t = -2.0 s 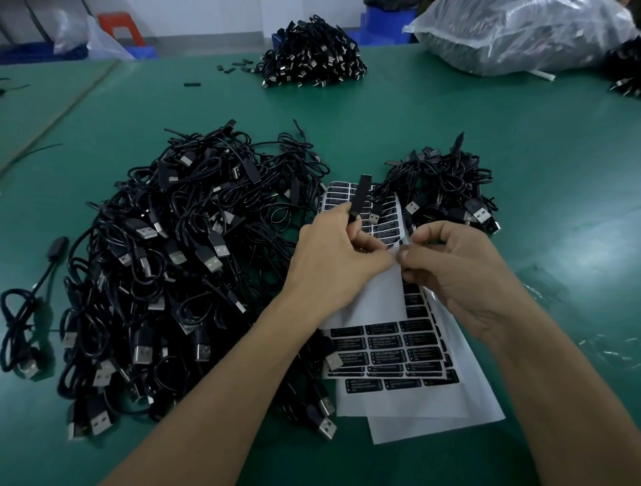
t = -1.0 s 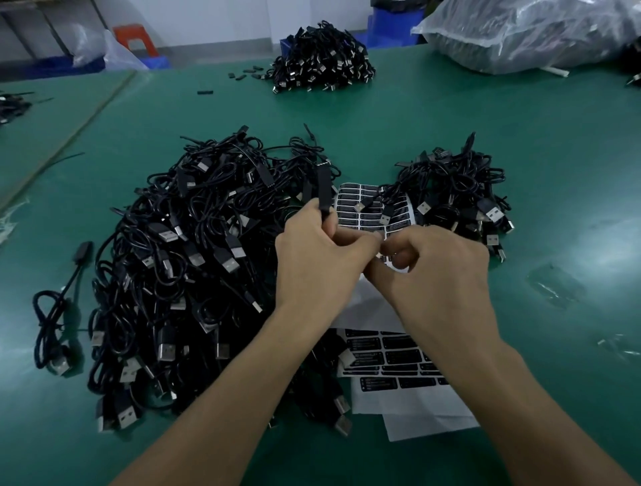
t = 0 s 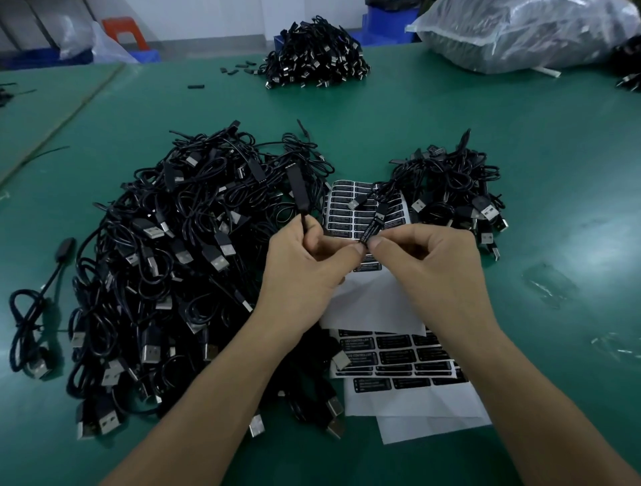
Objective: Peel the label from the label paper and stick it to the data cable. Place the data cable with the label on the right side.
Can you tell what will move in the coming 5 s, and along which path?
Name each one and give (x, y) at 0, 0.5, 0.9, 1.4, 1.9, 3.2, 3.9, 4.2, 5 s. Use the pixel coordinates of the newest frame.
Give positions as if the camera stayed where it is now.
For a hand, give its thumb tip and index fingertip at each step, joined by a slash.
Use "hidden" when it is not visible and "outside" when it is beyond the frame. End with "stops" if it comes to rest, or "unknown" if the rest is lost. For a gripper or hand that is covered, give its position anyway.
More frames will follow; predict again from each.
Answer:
black USB data cable: (298, 190) (301, 192) (300, 178) (362, 230) (366, 238) (364, 236) (367, 236) (367, 235) (357, 206)
small black label: (371, 233) (371, 236) (384, 225) (374, 221) (373, 225) (369, 228) (373, 228) (371, 228) (359, 201)
left hand: (359, 251)/(314, 246) (360, 253)/(315, 246) (298, 191)/(328, 233) (342, 229)/(365, 253) (356, 244)/(362, 272) (357, 235)/(390, 263) (359, 240)/(385, 267) (358, 240)/(375, 268) (361, 211)/(369, 257)
right hand: (370, 238)/(365, 243) (378, 235)/(375, 246) (391, 226)/(386, 239) (378, 224)/(377, 236) (379, 225)/(372, 238) (376, 230)/(370, 241) (376, 230)/(370, 239) (376, 233)/(374, 244) (389, 207)/(364, 226)

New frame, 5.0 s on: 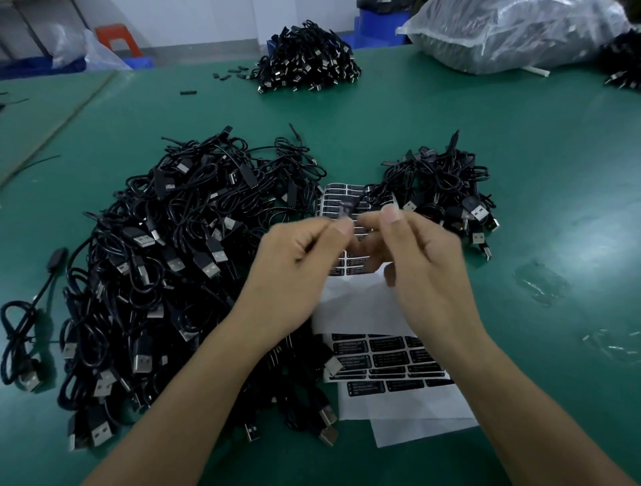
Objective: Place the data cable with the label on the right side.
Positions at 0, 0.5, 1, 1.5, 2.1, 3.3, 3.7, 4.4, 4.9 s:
white sheet of black labels: (356, 264) (356, 264) (356, 264) (356, 264) (356, 264) (356, 264) (356, 264) (369, 254) (365, 258)
black USB data cable: (347, 209) (295, 252) (405, 180) hidden hidden hidden hidden hidden hidden
black USB data cable: hidden hidden hidden hidden hidden (329, 212) (181, 98) (330, 229) (335, 233)
small black label: (349, 204) (280, 172) hidden hidden hidden hidden hidden hidden hidden
left hand: (350, 214)/(360, 260) (295, 174)/(294, 181) (254, 180)/(275, 186) (319, 233)/(322, 241) (252, 189)/(248, 164) (243, 159)/(239, 155) (180, 131)/(194, 105) (334, 234)/(332, 259) (375, 276)/(348, 254)
right hand: (378, 209)/(355, 229) (283, 300)/(309, 259) (404, 186)/(407, 156) (379, 182)/(372, 185) (351, 251)/(346, 264) (344, 228)/(340, 228) (335, 247)/(324, 252) (383, 261)/(389, 235) (376, 270)/(384, 240)

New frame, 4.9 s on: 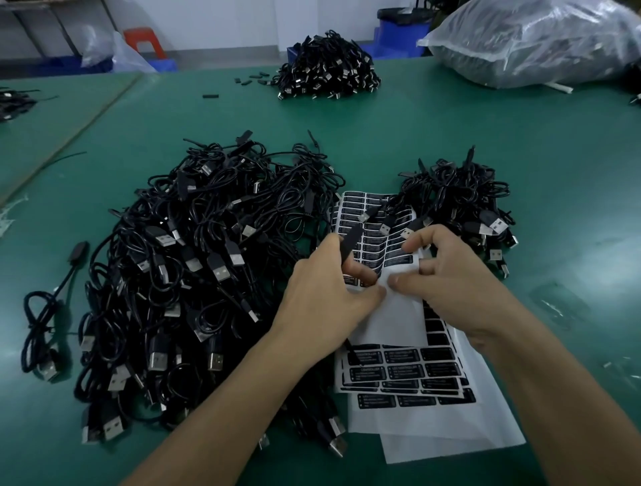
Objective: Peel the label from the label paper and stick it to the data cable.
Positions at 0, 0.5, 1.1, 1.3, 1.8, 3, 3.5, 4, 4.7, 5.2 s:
black USB data cable: (351, 241) (346, 240) (342, 240) (341, 239) (306, 226) (340, 313) stops
small black label: (399, 261) (399, 261) (394, 264) (393, 265) (359, 264) (373, 226) (375, 231) (372, 236) stops
left hand: (389, 287)/(362, 264) (372, 272)/(347, 270) (374, 281)/(345, 272) (367, 273)/(345, 271) (347, 250)/(311, 255) (367, 243)/(383, 253) (374, 265)/(383, 259) (372, 261)/(375, 260) stops
right hand: (389, 281)/(399, 252) (382, 281)/(391, 255) (379, 280)/(388, 256) (381, 283)/(387, 256) (371, 264)/(393, 251) (374, 231)/(373, 231) (379, 232)/(377, 238) stops

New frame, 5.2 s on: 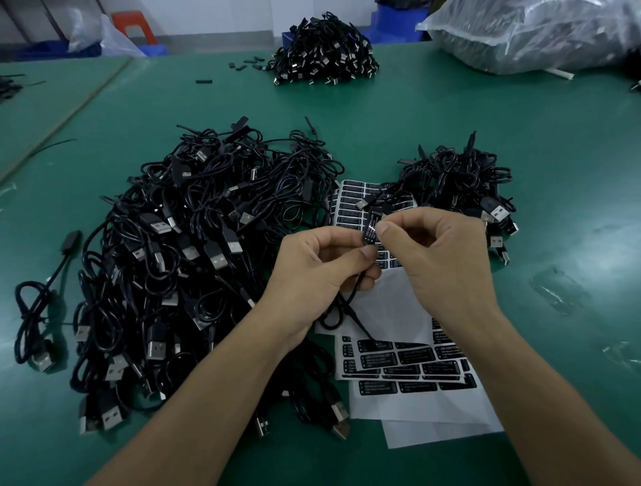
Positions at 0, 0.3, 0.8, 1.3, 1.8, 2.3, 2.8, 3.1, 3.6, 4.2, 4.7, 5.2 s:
right hand: (376, 222)/(376, 228) (375, 223)/(376, 229) (377, 223)/(375, 228) (380, 216)/(376, 230) (376, 220)/(375, 229) (378, 217)/(376, 229) (376, 219)/(374, 227) (378, 220)/(375, 229) (379, 219)/(377, 230) (377, 224)/(374, 232) (375, 224)/(375, 231) (373, 221)/(377, 215)

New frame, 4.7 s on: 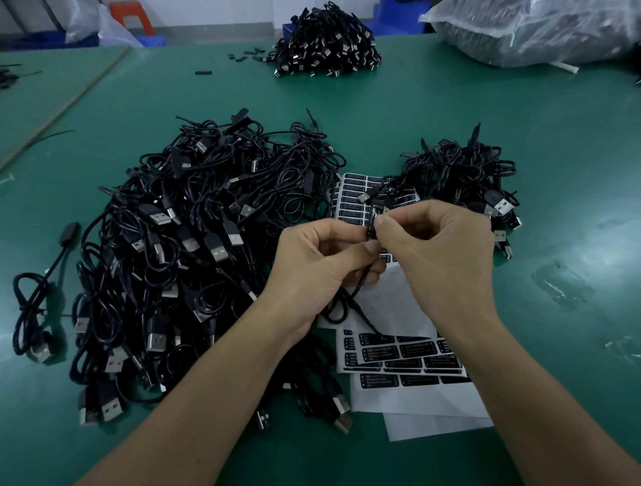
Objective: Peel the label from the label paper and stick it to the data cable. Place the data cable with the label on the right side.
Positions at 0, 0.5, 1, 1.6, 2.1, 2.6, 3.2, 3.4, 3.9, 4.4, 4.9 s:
black USB data cable: (343, 299) (343, 300) (352, 290) (332, 226) (487, 146) hidden hidden hidden hidden hidden hidden
black USB data cable: hidden hidden hidden hidden hidden hidden (347, 155) (373, 187) (365, 237) (421, 220) (416, 225)
small black label: (373, 223) (381, 214) (375, 220) (285, 183) hidden hidden hidden hidden hidden hidden hidden
left hand: (377, 247)/(374, 245) (379, 251)/(380, 246) (378, 234)/(389, 241) (263, 147)/(301, 183) (353, 233)/(348, 246) (289, 214)/(295, 173) (302, 167)/(305, 151) (328, 197)/(337, 189) (283, 185)/(298, 210) (381, 222)/(399, 235) (383, 216)/(397, 273)
right hand: (377, 217)/(377, 223) (375, 214)/(379, 207) (387, 199)/(376, 228) (344, 240)/(337, 244) (490, 84)/(491, 96) (371, 221)/(362, 226) (368, 227)/(368, 213) (426, 184)/(381, 193) (418, 191)/(403, 193) (395, 226)/(384, 207) (394, 238)/(397, 193)

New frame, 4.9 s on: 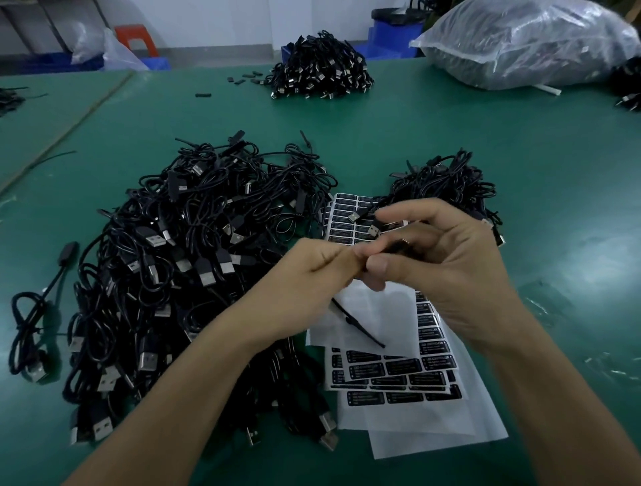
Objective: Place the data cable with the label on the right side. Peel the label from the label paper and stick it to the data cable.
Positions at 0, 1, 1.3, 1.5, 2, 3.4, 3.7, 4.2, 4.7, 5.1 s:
white sheet of black labels: (369, 294) (375, 269) (372, 267) (372, 268) (372, 266) (364, 238) stops
black USB data cable: (397, 248) (346, 242) (346, 245) (348, 247) (342, 240) (302, 221) (308, 224) (309, 223) (322, 212) (352, 237)
small black label: hidden hidden hidden hidden hidden (339, 264) (348, 277) (349, 265) (358, 243) (372, 222)
left hand: (367, 237)/(380, 292) (371, 253)/(331, 280) (361, 276)/(334, 269) (360, 279)/(334, 279) (361, 286)/(338, 272) (324, 254)/(310, 273) (340, 260)/(304, 271) (333, 262)/(302, 269) (316, 227)/(329, 270) (338, 234)/(336, 262)
right hand: (375, 260)/(377, 218) (386, 283)/(379, 232) (382, 283)/(370, 229) (390, 277)/(376, 238) (377, 283)/(374, 213) (380, 268)/(398, 226) (330, 279)/(341, 273) (336, 266)/(353, 267) (362, 250)/(356, 259) (381, 232)/(378, 234)

